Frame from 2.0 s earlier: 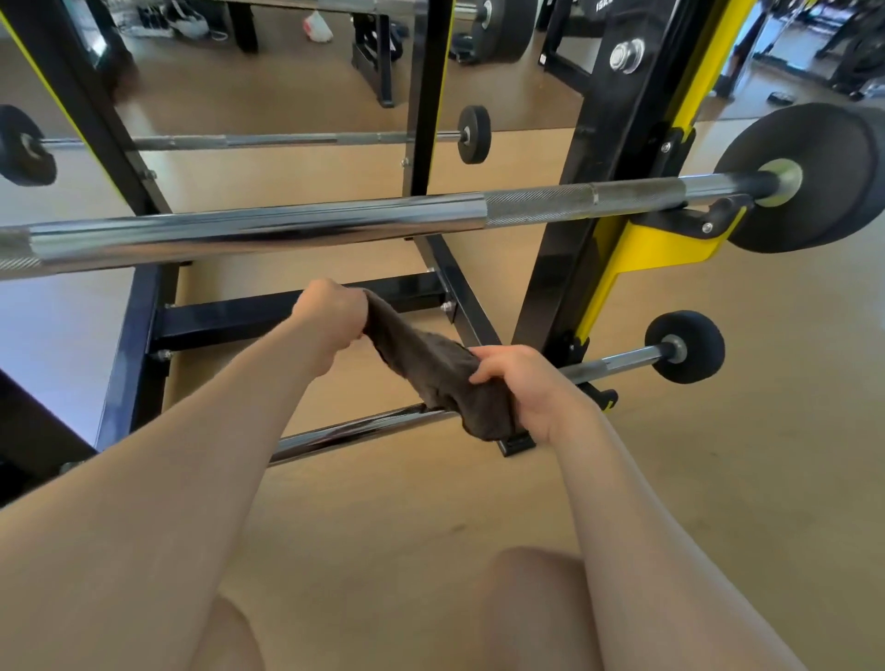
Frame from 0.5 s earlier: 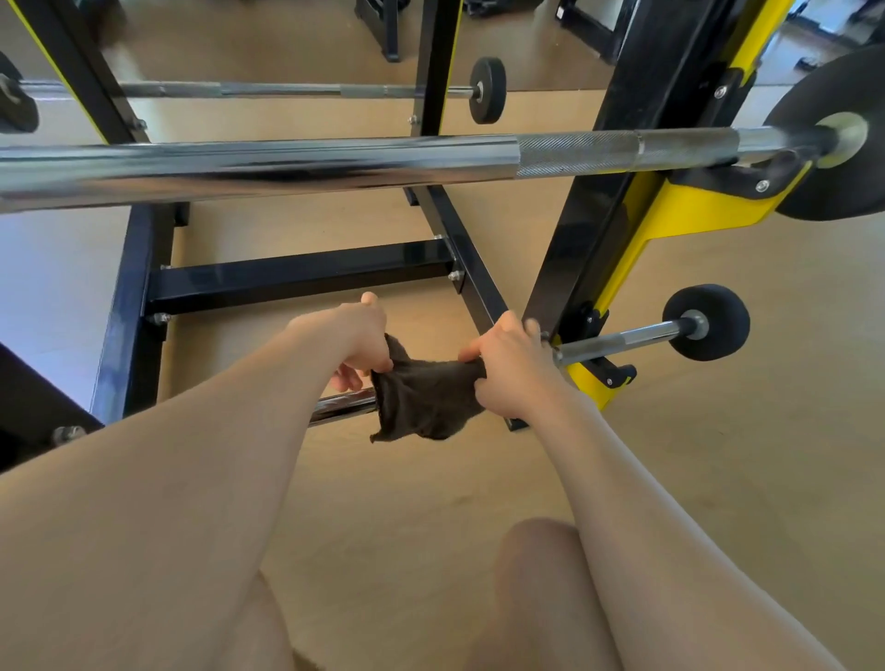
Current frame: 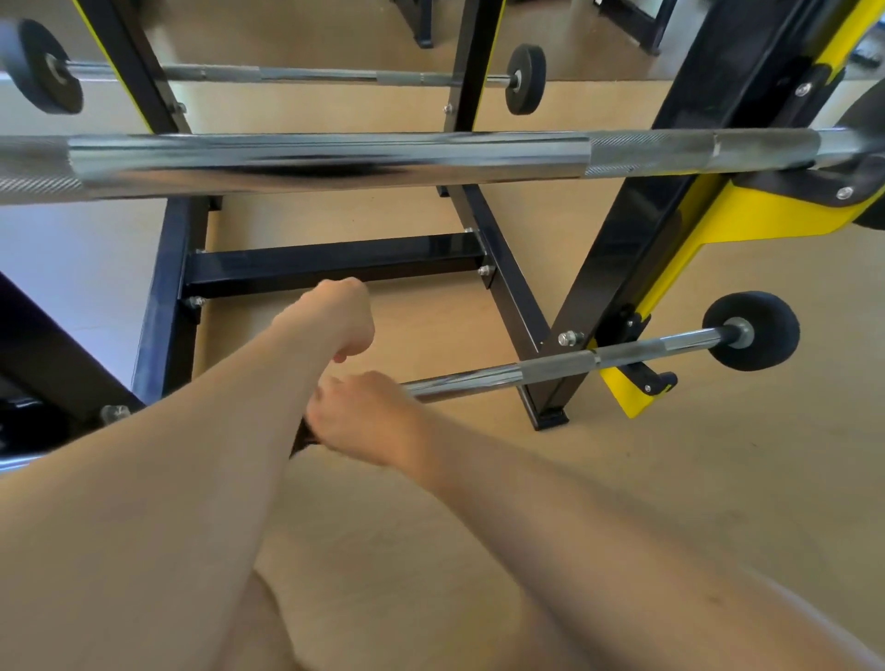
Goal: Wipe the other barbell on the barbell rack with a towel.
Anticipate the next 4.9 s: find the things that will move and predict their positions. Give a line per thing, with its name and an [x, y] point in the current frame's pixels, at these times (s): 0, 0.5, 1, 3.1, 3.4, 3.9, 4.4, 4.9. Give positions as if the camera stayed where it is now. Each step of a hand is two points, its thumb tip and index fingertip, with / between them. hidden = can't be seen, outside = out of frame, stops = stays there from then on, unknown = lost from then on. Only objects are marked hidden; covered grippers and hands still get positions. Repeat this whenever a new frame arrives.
brown and yellow towel: [301, 437] [501, 380] [508, 394] [685, 342] [697, 329] [674, 344] [682, 325] [596, 347]
left hand: [342, 348]/[358, 328] [436, 325]/[442, 315] [536, 318]/[536, 309] [648, 354]/[649, 361] [654, 352]/[652, 363] [644, 331]/[647, 356] [592, 308]/[589, 334] [579, 299]/[594, 320]
right hand: [337, 423]/[327, 411] [521, 393]/[524, 383] [536, 383]/[517, 371] [702, 326]/[689, 325] [718, 319]/[711, 328] [682, 331]/[676, 334] [646, 347]/[651, 353] [558, 378]/[562, 384]

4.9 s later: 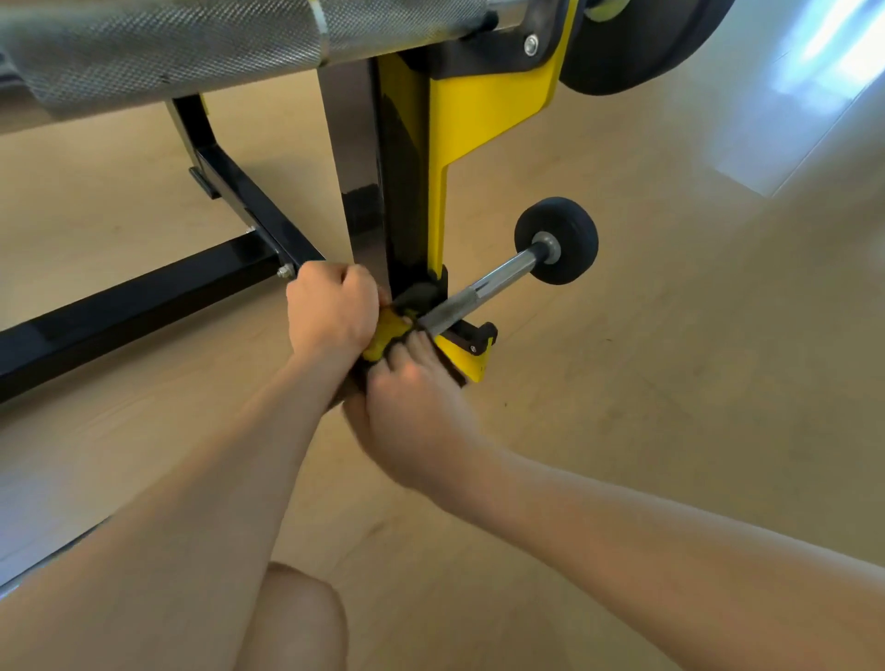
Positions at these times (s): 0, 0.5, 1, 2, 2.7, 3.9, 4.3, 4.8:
brown and yellow towel: [394, 329] [156, 504] [229, 498] [331, 425] outside outside outside outside
left hand: [352, 278]/[381, 296] [228, 312]/[252, 335] [194, 317]/[219, 342] [73, 466]/[80, 506] outside unknown
right hand: [358, 389]/[378, 385] [171, 533]/[200, 480] [145, 470]/[202, 464] [319, 466]/[322, 419] outside outside outside outside

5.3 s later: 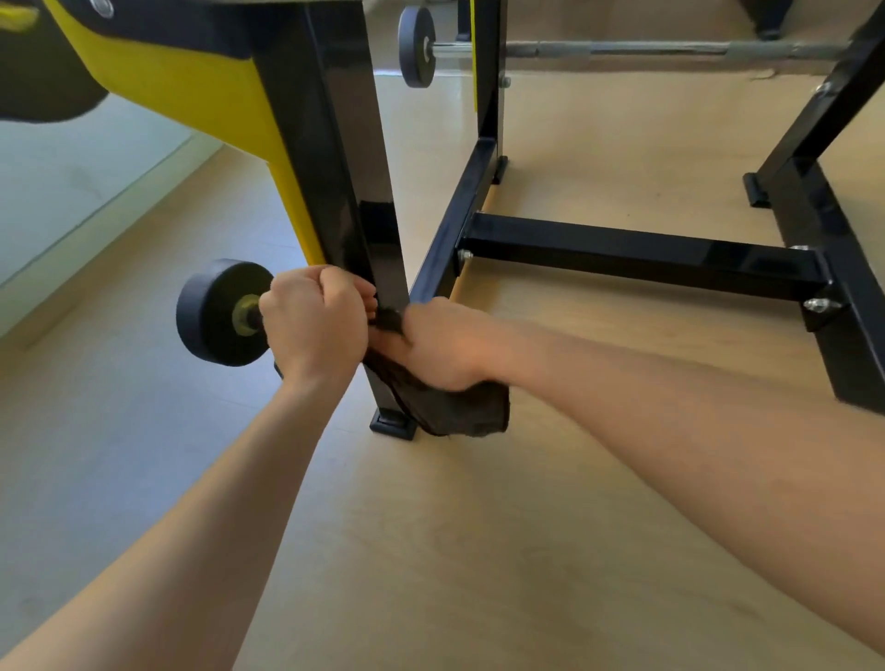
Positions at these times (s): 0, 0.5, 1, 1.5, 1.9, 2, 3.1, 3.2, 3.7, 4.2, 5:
brown and yellow towel: [442, 397] [469, 344] [404, 323] [410, 354] [416, 380] [424, 380] [501, 410] [513, 412] [525, 415] [482, 382] [766, 499]
left hand: [325, 277]/[372, 286] [321, 271]/[373, 274] [314, 272]/[367, 275] [346, 276]/[391, 286] [399, 278]/[427, 297] [407, 280]/[433, 305] [451, 275]/[467, 336] [462, 274]/[472, 344] [429, 265]/[473, 320] [469, 268]/[476, 332] [861, 341]/[786, 377]
right hand: [367, 326]/[401, 354] [386, 348]/[387, 332] [401, 358]/[394, 321] [403, 353]/[401, 344] [438, 360]/[429, 348] [450, 358]/[436, 337] [469, 370]/[475, 345] [459, 333]/[486, 366] [475, 367]/[501, 372] [484, 375]/[487, 343] [683, 425]/[666, 375]

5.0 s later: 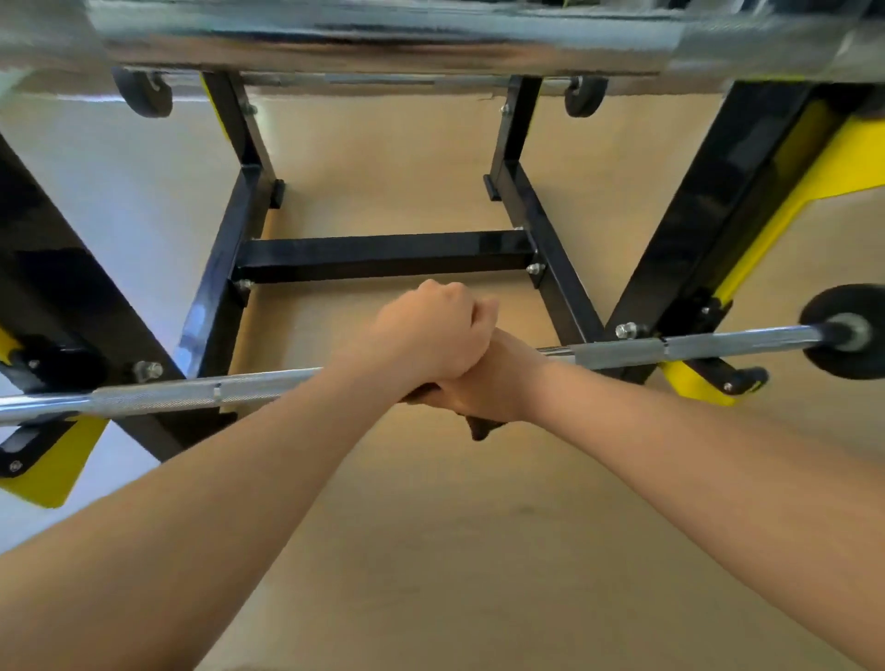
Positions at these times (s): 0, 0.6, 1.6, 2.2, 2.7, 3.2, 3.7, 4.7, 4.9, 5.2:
brown and yellow towel: [477, 423] [570, 393] [585, 358] [617, 339] [642, 340] [614, 346] [677, 386] [755, 316] [774, 337] [770, 332]
left hand: [493, 294]/[468, 331] [556, 296]/[547, 323] [563, 388]/[562, 343] [560, 373]/[552, 355] [548, 385]/[550, 345] [549, 376]/[565, 323] [639, 378]/[642, 331] [656, 354]/[632, 334] stops
right hand: [410, 389]/[398, 352] [543, 355]/[569, 364] [600, 352]/[610, 346] [600, 344]/[683, 353] [679, 389]/[646, 379] [663, 334]/[654, 335] [717, 345]/[718, 347] [797, 315]/[795, 327] [810, 350]/[843, 357] [730, 347]/[743, 344]

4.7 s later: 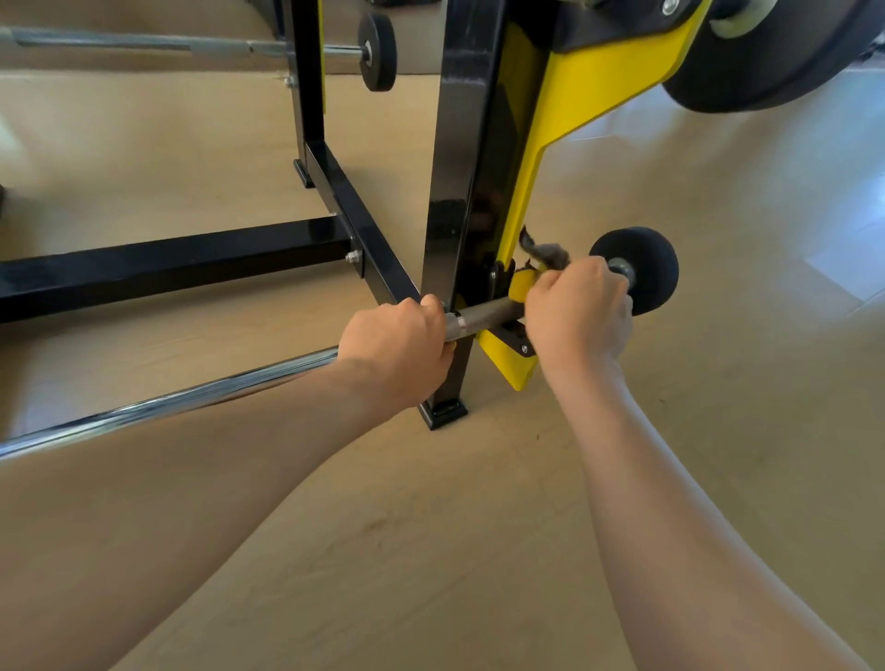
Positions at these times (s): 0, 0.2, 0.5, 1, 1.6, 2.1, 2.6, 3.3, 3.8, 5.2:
brown and yellow towel: [534, 273] [557, 290] [551, 286] [484, 285] [379, 319] [335, 325] [283, 328] [499, 74] hidden hidden
left hand: [453, 329]/[429, 312] [452, 330]/[430, 314] [450, 332]/[432, 312] [439, 335]/[427, 316] [351, 374]/[340, 356] [286, 407]/[304, 373] [288, 298]/[285, 340] outside/[387, 97] unknown
right hand: [565, 265]/[568, 277] [585, 297]/[612, 299] [520, 307]/[533, 302] [479, 315]/[496, 311] [389, 331]/[397, 348] [336, 341]/[353, 365] [237, 345]/[286, 382] [490, 26]/[501, 75] unknown

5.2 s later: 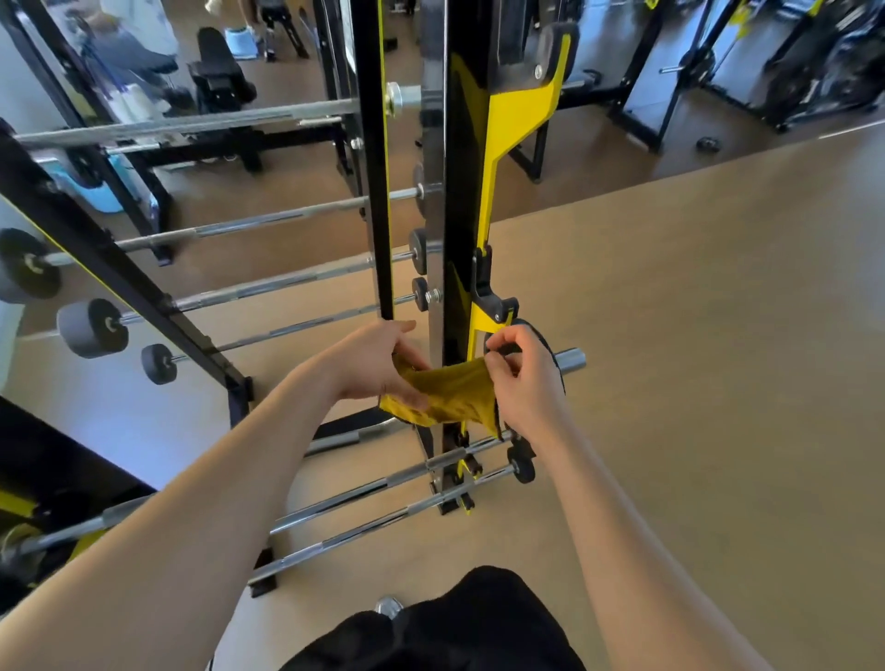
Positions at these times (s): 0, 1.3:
brown and yellow towel: [449, 393] [485, 283]
left hand: [426, 402]/[433, 383] [440, 289]/[449, 280]
right hand: [491, 351]/[491, 341] [530, 279]/[527, 264]

